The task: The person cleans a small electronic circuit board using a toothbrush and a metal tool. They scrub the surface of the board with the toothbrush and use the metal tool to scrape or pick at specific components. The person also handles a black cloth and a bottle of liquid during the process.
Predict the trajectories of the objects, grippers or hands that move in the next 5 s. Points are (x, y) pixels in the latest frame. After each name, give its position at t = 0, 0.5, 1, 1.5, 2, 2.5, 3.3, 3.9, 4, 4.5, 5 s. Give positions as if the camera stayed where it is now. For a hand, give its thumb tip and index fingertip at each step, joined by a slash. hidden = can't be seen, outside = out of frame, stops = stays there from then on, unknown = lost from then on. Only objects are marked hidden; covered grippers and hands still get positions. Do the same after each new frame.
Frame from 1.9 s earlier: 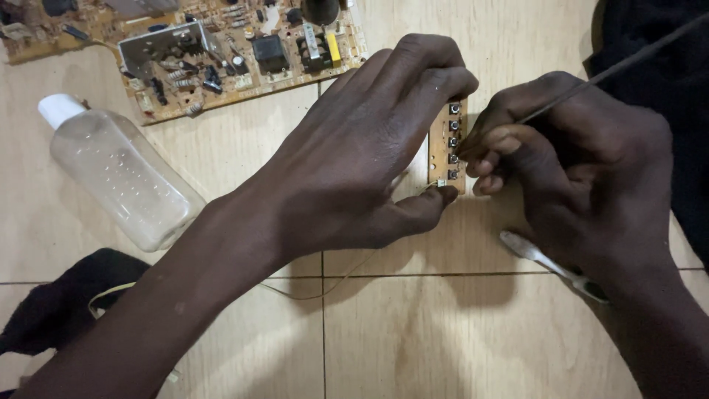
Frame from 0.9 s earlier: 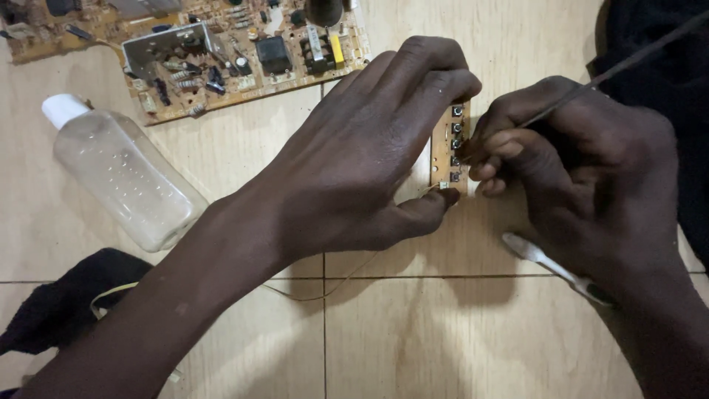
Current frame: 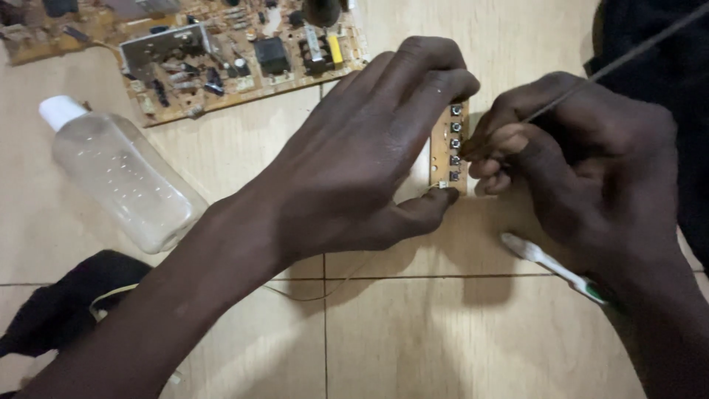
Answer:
thin metal pick tool: (589, 80) (584, 72) (575, 55) (547, 73) stops
green and white toothbrush: (582, 286) (582, 286) (582, 286) (582, 286) (635, 294) (504, 237) (523, 202) (512, 280) (510, 262) (508, 225) (505, 195)
left hand: (445, 201)/(469, 91) (450, 204)/(474, 94) (449, 197)/(476, 88) (455, 203)/(476, 81) (462, 208)/(479, 78) (461, 207)/(477, 76) (464, 205)/(485, 67) (457, 201)/(479, 54) (460, 206)/(480, 62) stops
right hand: (498, 113)/(484, 148) (527, 99)/(516, 114) (540, 72)/(523, 131) (547, 137)/(580, 151) (633, 312)/(652, 285) (500, 253)/(493, 214) (515, 211)/(503, 179) (513, 293)/(502, 260) (512, 279)/(503, 246) (500, 229)/(488, 217) (509, 196)/(490, 169)

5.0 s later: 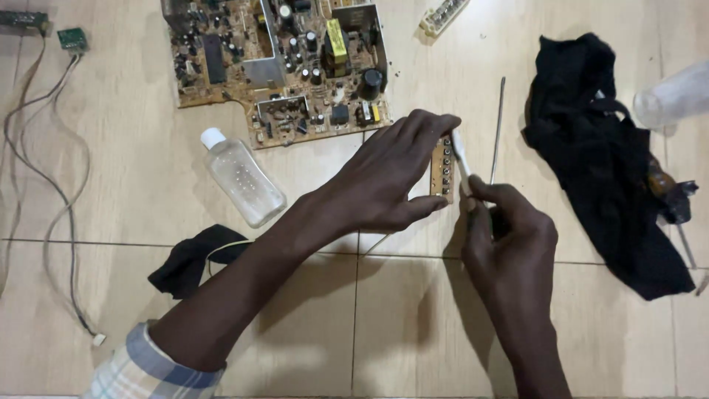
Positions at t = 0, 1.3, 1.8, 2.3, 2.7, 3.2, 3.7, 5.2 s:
small brown circuit board with buttons: (443, 165) (441, 163) (443, 164) (437, 161) (428, 166) (431, 164) (432, 162) (434, 159)
thin metal pick tool: (498, 132) (498, 132) (498, 132) (498, 132) (489, 134) (509, 99) (521, 111) (519, 128)
green and white toothbrush: (474, 202) (467, 226) (513, 254) (497, 269) stops
left hand: (450, 206)/(459, 125) (439, 203)/(459, 122) (433, 199)/(460, 124) (457, 178)/(420, 145) (416, 188)/(425, 158) (431, 170)/(429, 155) (438, 167)/(431, 152) (439, 165)/(430, 149)
right hand: (476, 202)/(465, 186) (473, 226)/(465, 210) (516, 261)/(516, 243) (512, 178)/(518, 184) (497, 161)/(515, 179) (472, 127)/(477, 117) (459, 138)/(478, 137) (469, 149)/(491, 147)

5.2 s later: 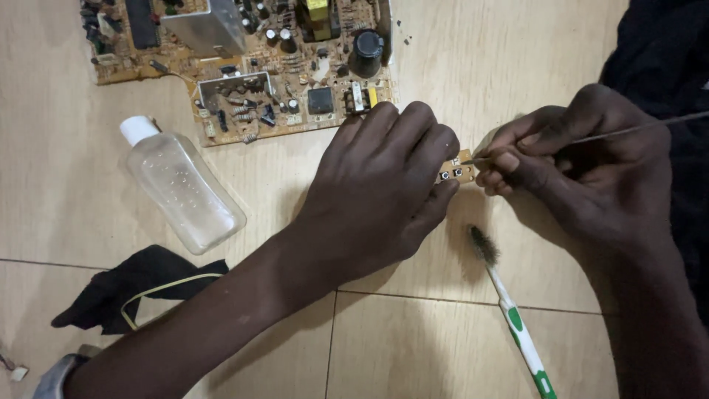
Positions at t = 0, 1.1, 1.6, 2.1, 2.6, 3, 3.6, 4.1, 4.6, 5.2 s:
thin metal pick tool: (587, 140) (573, 148) (574, 145) (570, 146) (573, 148) (571, 149) (569, 150) (569, 140) stops

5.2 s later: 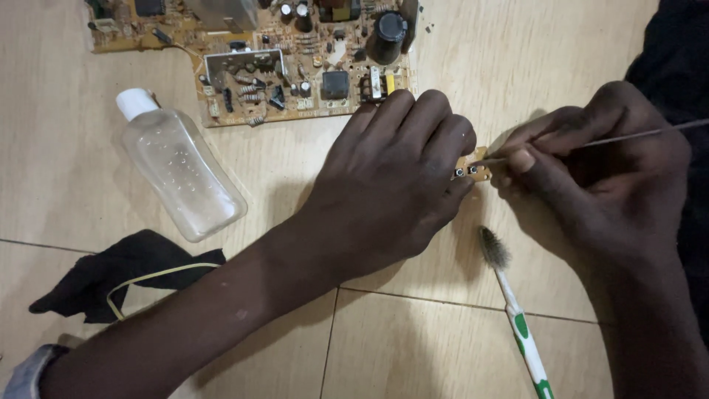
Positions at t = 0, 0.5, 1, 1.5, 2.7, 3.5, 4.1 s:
right hand: (506, 147)/(545, 166) (518, 133)/(570, 142) (504, 152)/(536, 165) (508, 142)/(530, 163) (516, 138)/(563, 148) (505, 135)/(555, 162) (530, 138)/(535, 147)

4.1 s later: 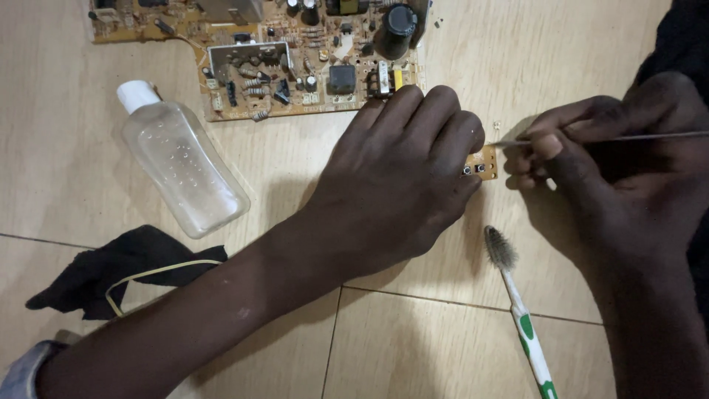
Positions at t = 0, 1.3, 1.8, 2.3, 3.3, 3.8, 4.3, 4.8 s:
thin metal pick tool: (612, 139) (603, 150) (605, 154) (607, 148) (610, 146) (601, 151) (596, 139) (609, 135)
right hand: (538, 137)/(542, 146) (517, 148)/(557, 159) (519, 158)/(556, 159) (530, 132)/(549, 177) (523, 129)/(590, 134) (512, 143)/(549, 154) (515, 133)/(561, 155) (539, 131)/(587, 144)

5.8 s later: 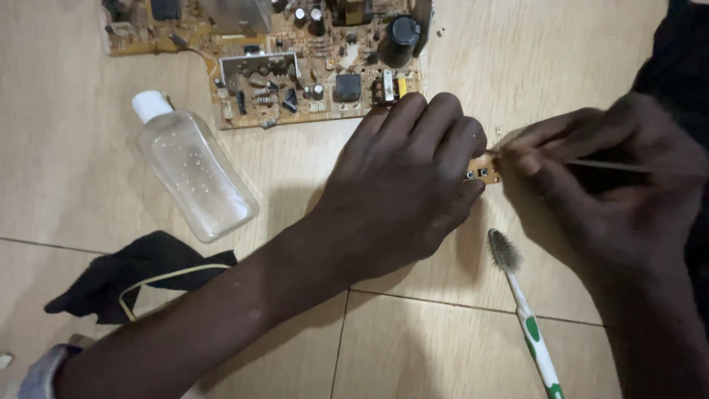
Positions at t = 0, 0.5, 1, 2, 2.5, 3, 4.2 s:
small brown circuit board with buttons: (475, 170) (468, 169) (440, 199) (434, 228) stops
thin metal pick tool: (609, 165) (680, 83) (554, 103) (544, 108) stops
green and white toothbrush: (533, 327) (533, 327) (533, 327) (569, 345) (511, 292) (522, 322) (500, 269)
left hand: (471, 177)/(461, 154) (473, 179)/(459, 153) (443, 213)/(437, 185) (434, 229)/(446, 217) (429, 219)/(437, 211) (423, 224)/(429, 207) (424, 218)/(433, 210)
right hand: (513, 152)/(539, 159) (573, 110)/(590, 105) (535, 122)/(568, 121) (569, 351)/(571, 334) (490, 282)/(495, 269) (500, 320)/(503, 309) (474, 259)/(474, 247)

